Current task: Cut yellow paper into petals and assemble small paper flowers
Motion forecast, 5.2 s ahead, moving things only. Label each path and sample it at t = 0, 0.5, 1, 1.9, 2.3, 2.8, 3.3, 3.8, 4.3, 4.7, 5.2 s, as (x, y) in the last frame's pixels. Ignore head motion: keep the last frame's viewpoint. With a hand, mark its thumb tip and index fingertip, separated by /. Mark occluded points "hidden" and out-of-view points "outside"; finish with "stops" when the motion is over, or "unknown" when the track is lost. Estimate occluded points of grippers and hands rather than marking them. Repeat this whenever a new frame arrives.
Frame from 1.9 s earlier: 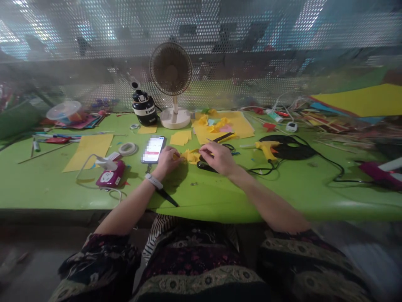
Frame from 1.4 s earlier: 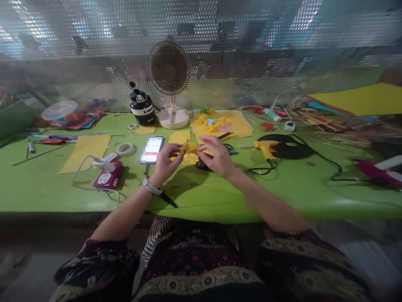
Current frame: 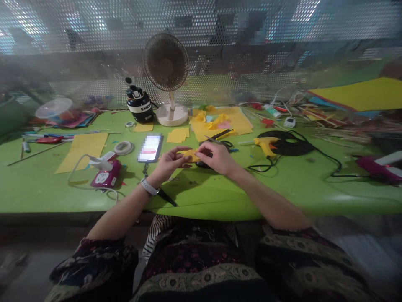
black stapler: (203, 164) (203, 164) (203, 164) (203, 164) (203, 164) (219, 169) (197, 183) (182, 170) (177, 167) stops
stack of yellow paper petals: (190, 154) (192, 154) (192, 154) (192, 155) (207, 141) (206, 151) (192, 157) (203, 160) (196, 162) (200, 150) (196, 151)
left hand: (190, 158)/(190, 150) (189, 155)/(189, 154) (190, 159)/(187, 160) (192, 160)/(188, 160) (200, 164)/(200, 168) (214, 173)/(213, 168) (200, 179)/(198, 168) (180, 173)/(182, 163) (178, 170)/(180, 161) (182, 155)/(182, 149) (196, 147)/(191, 152)
right hand: (195, 154)/(198, 156) (195, 154)/(195, 147) (195, 156)/(194, 148) (195, 158)/(193, 150) (207, 144)/(207, 138) (208, 150)/(206, 144) (196, 157)/(195, 151) (207, 162)/(203, 155) (198, 165)/(194, 159) (202, 148)/(203, 141) (195, 147)/(200, 147)

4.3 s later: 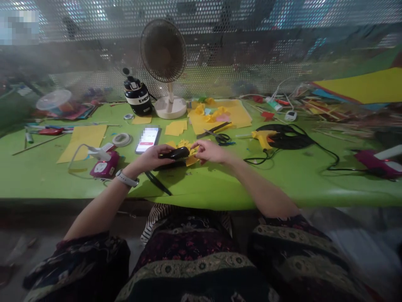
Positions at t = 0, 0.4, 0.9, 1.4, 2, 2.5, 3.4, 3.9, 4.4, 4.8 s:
stack of yellow paper petals: (192, 154) (196, 142) (192, 142) (191, 143) stops
left hand: (175, 162)/(176, 152) (178, 147)/(179, 140) (191, 138)/(187, 144) (189, 141)/(187, 146) (190, 147)/(186, 148) stops
right hand: (195, 157)/(191, 151) (198, 140)/(199, 133) (191, 139)/(196, 138) (186, 146)/(196, 149) (189, 148)/(199, 153) (189, 148)/(199, 152) (190, 147)/(199, 152) (190, 148)/(195, 148) (189, 148)/(195, 148) (190, 147)/(198, 149)

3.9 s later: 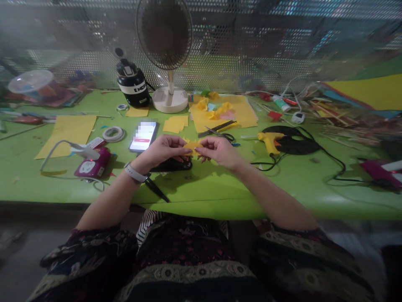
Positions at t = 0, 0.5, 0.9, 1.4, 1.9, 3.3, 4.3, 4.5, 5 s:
stack of yellow paper petals: (193, 147) (193, 147) (195, 147) (199, 147) (193, 154) (188, 162) (189, 161) (190, 160) (191, 155)
left hand: (193, 152)/(187, 150) (193, 150)/(187, 150) (193, 149)/(188, 149) (180, 169)/(180, 151) (177, 164)/(174, 157) (178, 163)/(173, 160) (180, 148)/(169, 159) (181, 147)/(170, 158) (186, 139)/(184, 142)
right hand: (192, 151)/(197, 149) (191, 151)/(197, 150) (192, 150)/(201, 152) (197, 148)/(206, 150) (194, 158)/(199, 159) (190, 164)/(192, 162) (189, 162)/(191, 155) stops

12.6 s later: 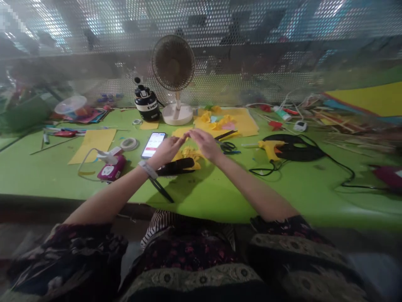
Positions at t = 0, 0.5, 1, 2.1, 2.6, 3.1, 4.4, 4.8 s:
black stapler: (176, 167) (179, 166) (179, 164) (201, 130) (195, 124) (184, 139) (181, 141) (181, 141)
stack of yellow paper petals: (194, 165) (194, 166) (193, 165) (216, 129) (211, 133) (205, 139) (195, 148) (195, 148)
right hand: (188, 135)/(183, 140) (195, 165)/(194, 161) (193, 166)/(192, 157) (218, 135)/(219, 129) (215, 138)/(215, 132) (210, 143)/(209, 137) (202, 149)/(201, 144) (201, 148)/(201, 144)

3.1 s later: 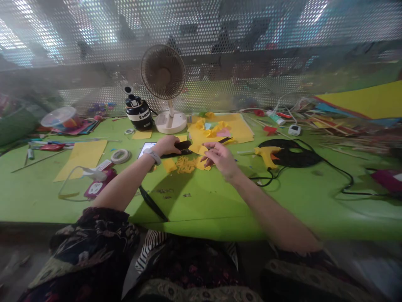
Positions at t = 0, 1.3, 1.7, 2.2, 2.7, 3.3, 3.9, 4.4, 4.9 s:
stack of yellow paper petals: (199, 149) (188, 160) (188, 160) (188, 160) (192, 162) (191, 166) (185, 174) (187, 171) (185, 169)
left hand: (181, 152)/(178, 149) (190, 156)/(190, 150) (189, 157)/(190, 151) (190, 157)/(191, 151) (192, 163)/(194, 155) (193, 173)/(195, 155) (190, 180)/(191, 164) (190, 179)/(191, 159) (182, 173)/(189, 158)
right hand: (204, 153)/(203, 146) (196, 159)/(195, 153) (195, 158)/(194, 154) (195, 160)/(195, 155) (196, 165)/(193, 158) (194, 168)/(193, 167) (189, 171)/(186, 172) (191, 167)/(191, 168) (190, 167)/(192, 168)

